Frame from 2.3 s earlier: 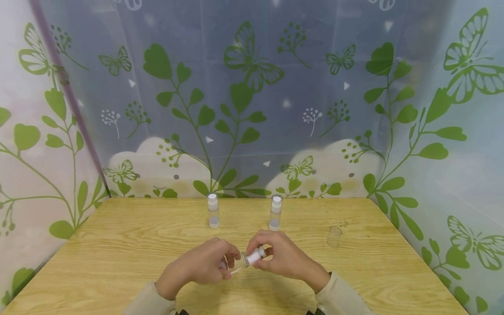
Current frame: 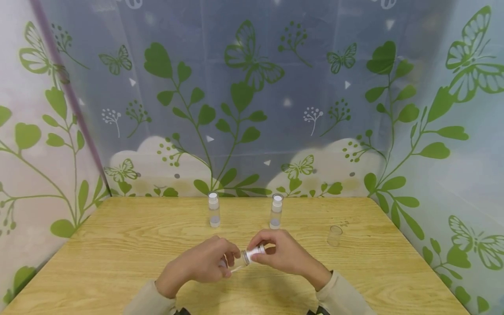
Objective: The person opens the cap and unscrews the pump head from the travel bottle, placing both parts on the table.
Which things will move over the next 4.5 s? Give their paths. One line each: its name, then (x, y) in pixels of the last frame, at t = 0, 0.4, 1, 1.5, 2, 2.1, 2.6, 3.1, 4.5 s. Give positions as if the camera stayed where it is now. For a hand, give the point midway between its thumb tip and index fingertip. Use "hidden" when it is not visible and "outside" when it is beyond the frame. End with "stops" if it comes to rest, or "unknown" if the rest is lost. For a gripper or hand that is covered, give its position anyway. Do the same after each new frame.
white pump head: (255, 254) (255, 253) (255, 252) (256, 252) (263, 247) (267, 248) (280, 255) (303, 261) (342, 263)
right hand: (250, 249) (250, 249) (251, 250) (252, 252) (259, 247) (262, 247) (274, 254) (293, 257) (331, 252)

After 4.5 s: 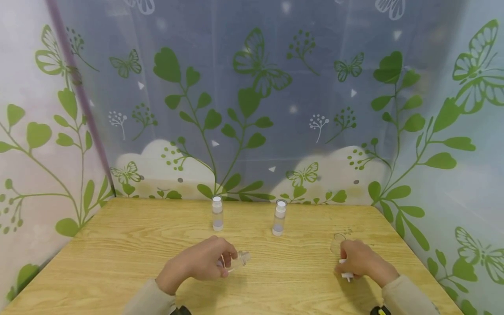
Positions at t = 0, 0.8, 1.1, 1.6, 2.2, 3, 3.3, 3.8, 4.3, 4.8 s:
clear travel bottle body: (235, 261) (233, 260) (234, 260) (233, 260) (231, 258) (194, 259) (174, 255) (162, 251) stops
left hand: (234, 261) (232, 259) (232, 259) (232, 259) (231, 257) (198, 260) (179, 254) (168, 251) (168, 252) (179, 235)
right hand: (335, 260) (335, 261) (335, 260) (337, 259) (338, 253) (331, 249) (330, 249) (330, 251) (330, 250) (328, 246)

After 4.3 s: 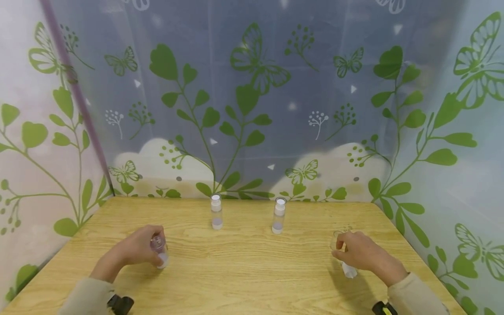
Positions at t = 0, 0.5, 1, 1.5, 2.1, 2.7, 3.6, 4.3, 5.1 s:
clear travel bottle body: (278, 221) (278, 221) (278, 221) (278, 221) (278, 220) (276, 223) (258, 244) (240, 260) (242, 267)
white pump head: (280, 207) (280, 207) (280, 207) (280, 207) (280, 208) (280, 210) (276, 235) (260, 253) (261, 262)
clear plastic cap: (280, 204) (280, 204) (280, 204) (280, 204) (280, 204) (281, 206) (280, 234) (265, 251) (265, 260)
left hand: (167, 251) (178, 234) (213, 224) (258, 221) (276, 216) (278, 221) (262, 244) (248, 261) (246, 268)
right hand: (329, 248) (328, 244) (321, 242) (313, 243) (307, 249) (304, 244) (295, 235) (285, 241) (272, 251)

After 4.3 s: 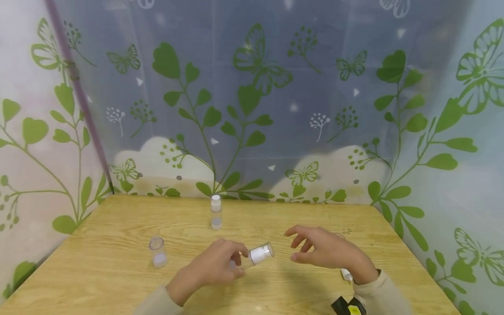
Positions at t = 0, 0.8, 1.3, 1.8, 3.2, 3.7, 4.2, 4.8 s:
clear travel bottle body: (240, 261) (241, 267) stops
white pump head: (260, 254) (260, 262) stops
clear plastic cap: (265, 252) (265, 261) stops
right hand: (285, 243) (272, 252) (268, 254) (266, 257) (261, 260) stops

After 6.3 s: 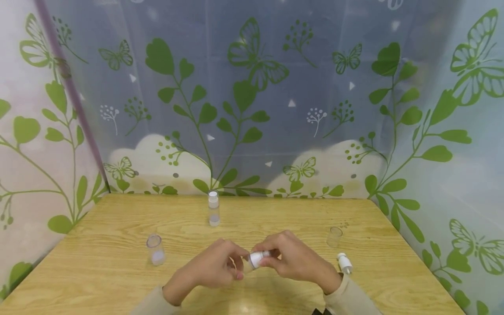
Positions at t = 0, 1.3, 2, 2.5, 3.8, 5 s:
clear travel bottle body: (240, 265) (230, 262) (232, 259) (233, 257) (234, 258) (236, 262)
white pump head: (258, 258) (249, 252) (251, 250) (252, 249) (252, 252) (254, 256)
clear plastic cap: (265, 256) (275, 255) (290, 250) (298, 240) (313, 236) hidden
left hand: (246, 264) (238, 257) unknown
right hand: (255, 254) (274, 252) (285, 247) (294, 239) (307, 233) (278, 236)

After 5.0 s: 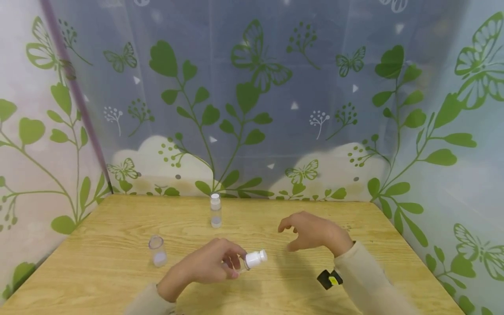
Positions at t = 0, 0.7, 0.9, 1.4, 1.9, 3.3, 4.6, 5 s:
right hand: (280, 238) (258, 249) (256, 253) (256, 256) (253, 260) (251, 260) (248, 251) (248, 252)

